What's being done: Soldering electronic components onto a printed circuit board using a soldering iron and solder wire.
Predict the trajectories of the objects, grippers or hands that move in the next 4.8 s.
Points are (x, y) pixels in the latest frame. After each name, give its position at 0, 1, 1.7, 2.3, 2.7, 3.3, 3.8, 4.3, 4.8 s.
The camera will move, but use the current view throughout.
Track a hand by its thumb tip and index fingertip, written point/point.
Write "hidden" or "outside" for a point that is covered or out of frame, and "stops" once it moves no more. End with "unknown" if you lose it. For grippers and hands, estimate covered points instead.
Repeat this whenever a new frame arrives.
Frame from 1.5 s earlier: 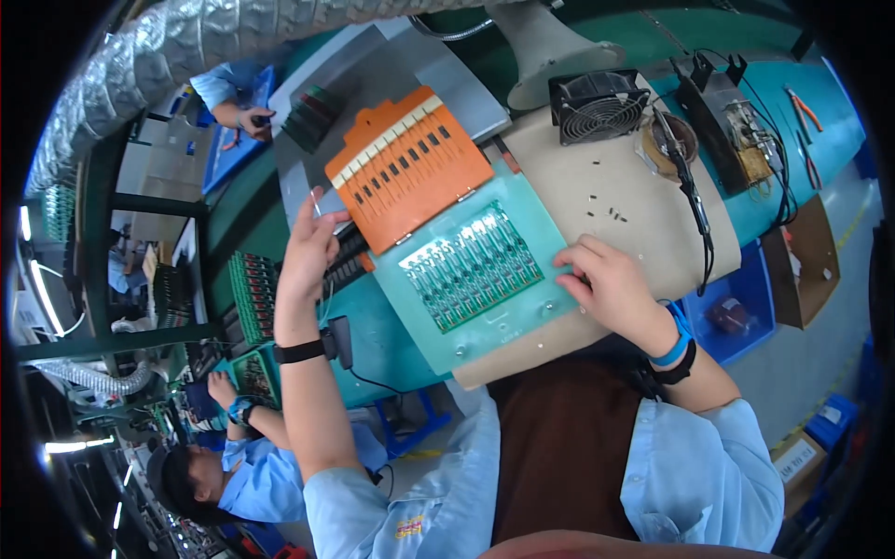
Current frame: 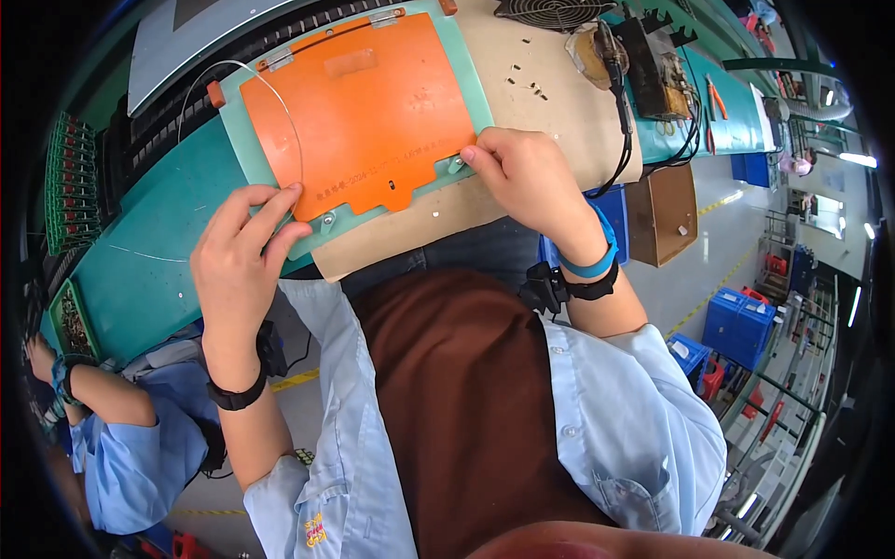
green circuit board fixture with orange hinged lid: (357, 123) (358, 113) (346, 108) (352, 107) (356, 112) (358, 112) (360, 116) (336, 158) (458, 223)
thin silver solder wire: (266, 81) (253, 79) (255, 100) (233, 104) (209, 152) (203, 147) (174, 173) (130, 313) (266, 339)
left hand: (304, 228)/(292, 190) (307, 218)/(298, 190) (288, 233)/(309, 193) (288, 229)/(308, 188) (285, 222)/(302, 186) (286, 225)/(295, 194) (269, 185)/(246, 153) (247, 305)/(175, 261) (395, 349)/(447, 351)
right hand: (466, 150)/(486, 159) (445, 152)/(444, 141) (349, 212)/(335, 189) (335, 189)/(301, 166) (337, 188)/(307, 160) (468, 147)/(461, 109) (483, 124)/(482, 87) (475, 150)/(481, 94) (617, 258)/(502, 148)

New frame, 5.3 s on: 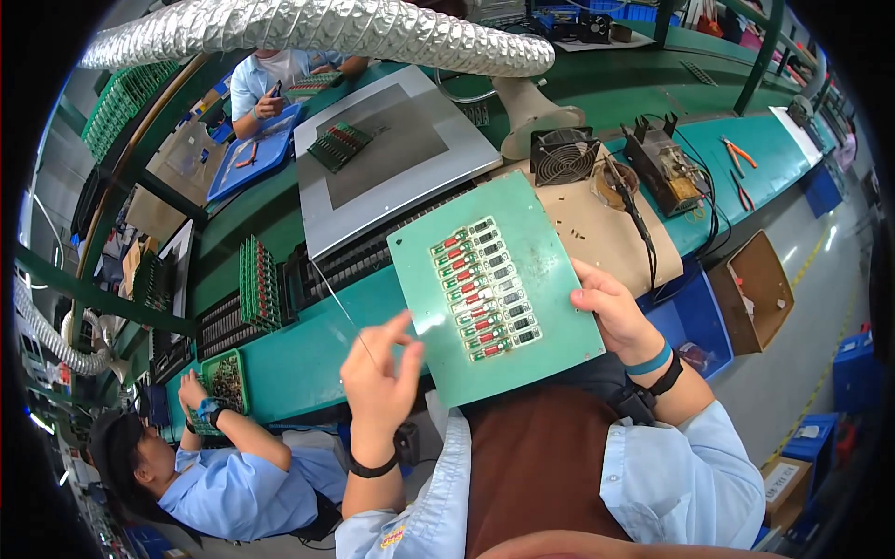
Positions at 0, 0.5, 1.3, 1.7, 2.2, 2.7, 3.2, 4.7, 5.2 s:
green circuit board fixture with orange hinged lid: (492, 289) (476, 269) (477, 283) (474, 269) stops
thin silver solder wire: (350, 320) (369, 290) (372, 293) (371, 277) (369, 284) (427, 309) (524, 349) (463, 314) (464, 306)
left hand: (428, 354)/(422, 320) (424, 332)/(411, 303) (434, 337)/(416, 309) (431, 328)/(410, 297) (430, 331)/(408, 300) (463, 353)/(454, 304) (466, 374)/(431, 302) (446, 317)/(452, 307) (449, 306)/(454, 296)
right hand: (574, 292)/(537, 262) (545, 271)/(525, 248) (545, 275)/(531, 246) (540, 261)/(529, 234) (538, 265)/(529, 241) (524, 275)/(509, 256) (612, 276)/(606, 311) (484, 315)/(489, 325) (488, 310)/(494, 320)

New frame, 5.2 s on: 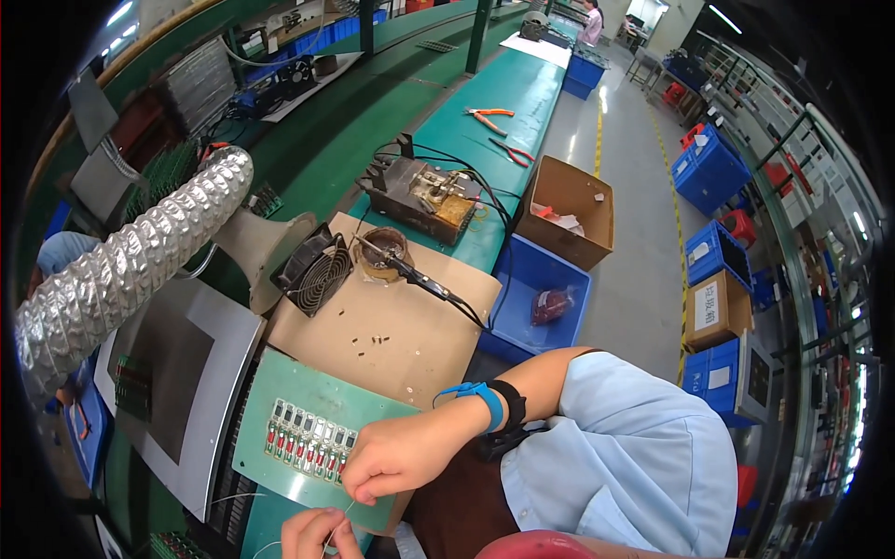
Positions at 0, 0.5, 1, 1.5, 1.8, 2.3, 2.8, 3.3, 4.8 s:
thin silver solder wire: (344, 513) (289, 541) (283, 537) (264, 544) (252, 546) (242, 529) (228, 538) (221, 498) (227, 478)
black-handled soldering iron: (421, 279) (421, 279) (421, 279) (460, 267) (430, 287) (450, 283) (368, 368) (327, 442) (319, 441)
left hand: (334, 520)/(330, 516) (284, 547)/(274, 542) (277, 542)/(270, 540) (258, 549)/(252, 546) (247, 550)/(239, 545) (238, 534)/(230, 528) (230, 522)/(222, 516) (226, 490)/(219, 482) (236, 466)/(230, 462)
right hand: (364, 501)/(376, 499) (399, 374)/(391, 386) (484, 269)/(451, 262) (505, 279)/(475, 249) (494, 298)/(458, 263) (484, 296)/(470, 267) (440, 377)/(408, 335) (353, 475)/(332, 433) (348, 476)/(330, 435)

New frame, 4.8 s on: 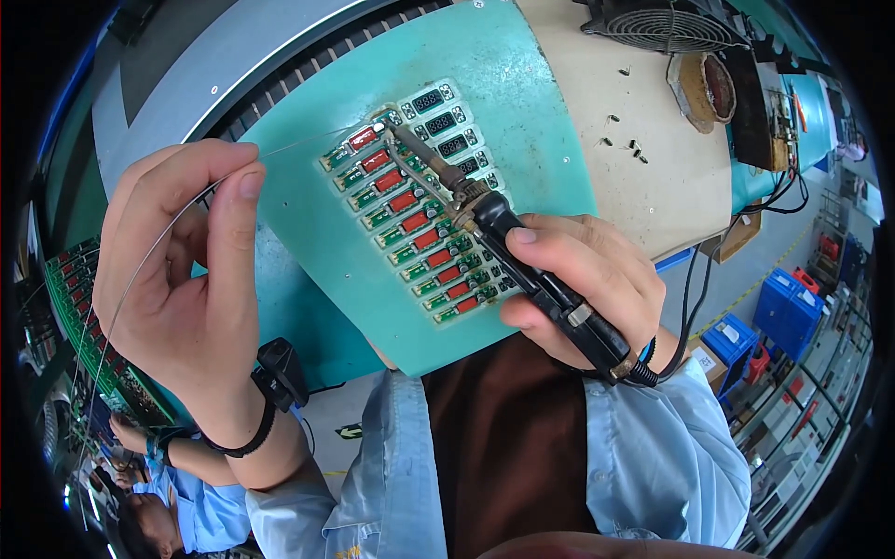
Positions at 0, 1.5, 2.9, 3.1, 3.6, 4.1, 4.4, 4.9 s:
thin silver solder wire: (199, 197) (211, 222) (221, 235) (229, 240) (241, 241) (246, 238) (248, 237) (238, 254)
black-handled soldering iron: (506, 238) (534, 263) (538, 269) (536, 272) (529, 280) (529, 280) (527, 279) (534, 284)
left hand: (241, 168)/(231, 154) (244, 190)/(236, 175) (242, 213)/(244, 189) (251, 215)/(255, 191) (274, 214)/(274, 193) unknown
right hand: (495, 330)/(522, 232) (523, 341)/(547, 269) (524, 352)/(548, 278) unknown

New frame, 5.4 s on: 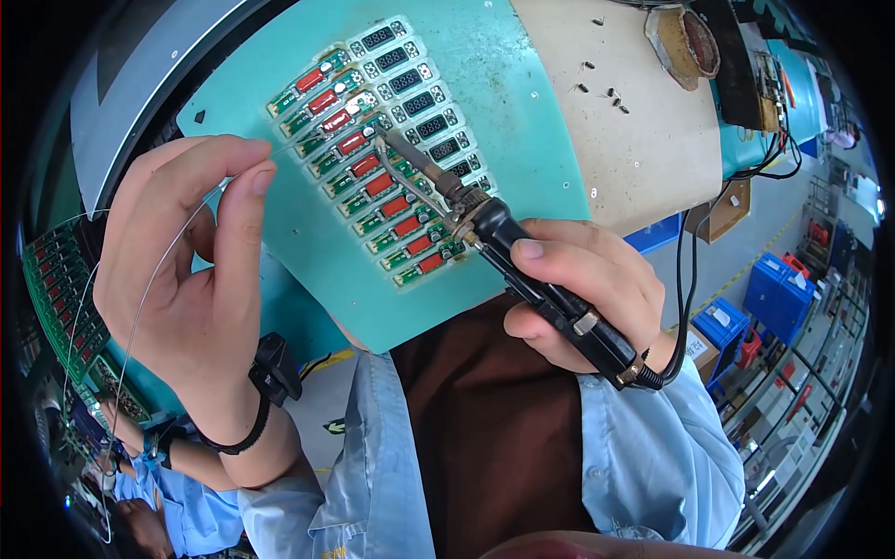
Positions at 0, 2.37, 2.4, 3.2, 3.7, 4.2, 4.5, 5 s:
thin silver solder wire: (200, 205) (232, 220) (230, 219) (256, 234) (255, 229) (250, 251) (264, 256) (281, 251)
black-handled soldering iron: (505, 239) (512, 254) (513, 254) (523, 271) (521, 270) (542, 283) (531, 286) (526, 287)
left hand: (242, 170)/(243, 150) (285, 171)/(288, 157) (283, 172)/(285, 158) (299, 192)/(303, 176) (302, 186)/(306, 170) (295, 204)/(300, 187) (306, 207)/(314, 190) (319, 206)/(327, 187)
right hand: (498, 332)/(520, 244) (505, 346)/(529, 258) (506, 345)/(531, 259) (512, 350)/(537, 279) (513, 351)/(536, 277) (530, 350)/(560, 291) (521, 356)/(552, 291) (517, 359)/(544, 294)

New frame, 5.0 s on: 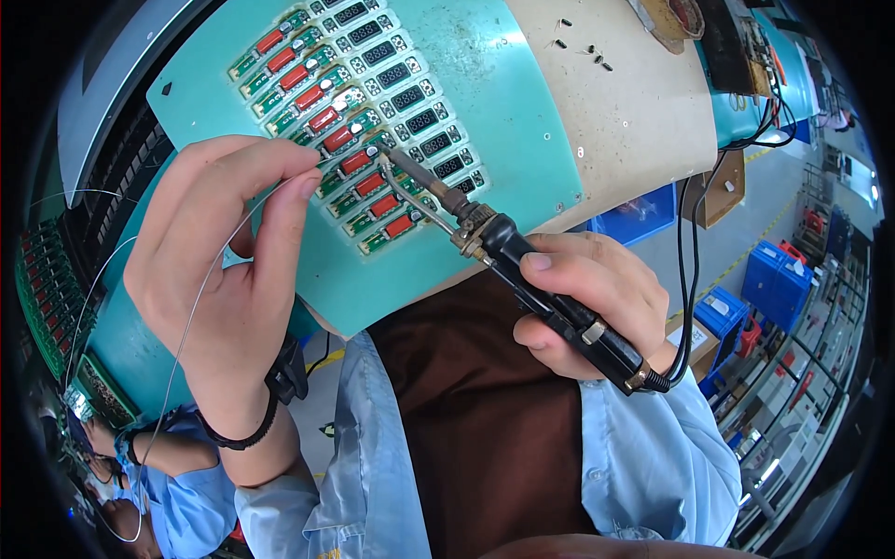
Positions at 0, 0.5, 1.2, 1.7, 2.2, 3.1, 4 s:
thin silver solder wire: (245, 221) (236, 225) (242, 222) (245, 220) (239, 226) (265, 231) (256, 230)
black-handled soldering iron: (510, 253) (528, 258) (519, 265) (514, 265) (536, 268) (531, 274) (539, 272)
left hand: (286, 174)/(292, 152) (275, 180)/(279, 161) (290, 177)/(293, 158) (292, 175)/(298, 155) (283, 180)/(288, 162) (308, 183)/(315, 162) (301, 183)/(307, 166)
right hand: (506, 336)/(530, 259) (515, 340)/(548, 264) (513, 340)/(539, 269) (510, 346)/(535, 269) (522, 351)/(562, 272) (518, 351)/(558, 277) (527, 351)/(567, 276)

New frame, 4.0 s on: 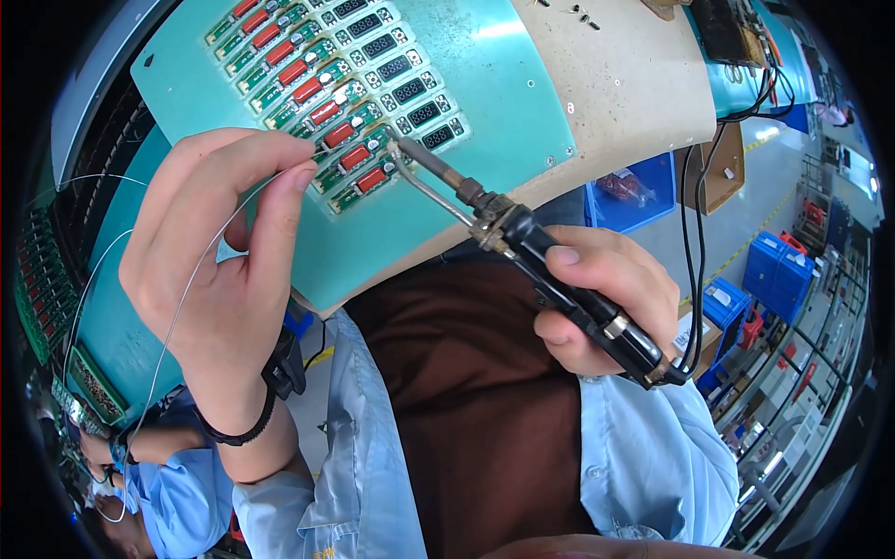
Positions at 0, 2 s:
thin silver solder wire: (238, 210) (260, 216)
left hand: (283, 162)/(288, 143) (307, 169)/(312, 152)
right hand: (521, 330)/(561, 249) (519, 332)/(548, 273)

